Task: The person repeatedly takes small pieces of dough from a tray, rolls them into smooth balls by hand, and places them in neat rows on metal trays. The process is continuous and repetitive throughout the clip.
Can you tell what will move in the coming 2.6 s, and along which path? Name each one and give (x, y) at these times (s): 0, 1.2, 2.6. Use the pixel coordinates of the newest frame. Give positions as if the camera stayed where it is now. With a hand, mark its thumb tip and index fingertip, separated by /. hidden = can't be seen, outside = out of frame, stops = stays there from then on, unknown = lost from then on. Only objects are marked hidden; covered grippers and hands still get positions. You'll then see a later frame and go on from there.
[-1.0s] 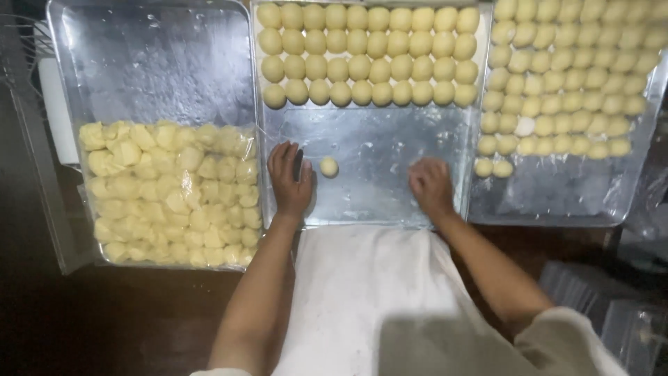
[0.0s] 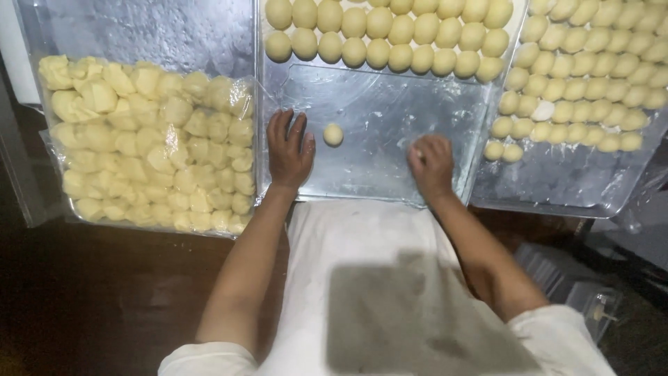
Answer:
left hand: (311, 135)/(305, 115) (318, 134)/(306, 113) (357, 135)/(346, 112)
right hand: (410, 143)/(413, 143) (402, 138)/(408, 120) (407, 150)/(413, 123)

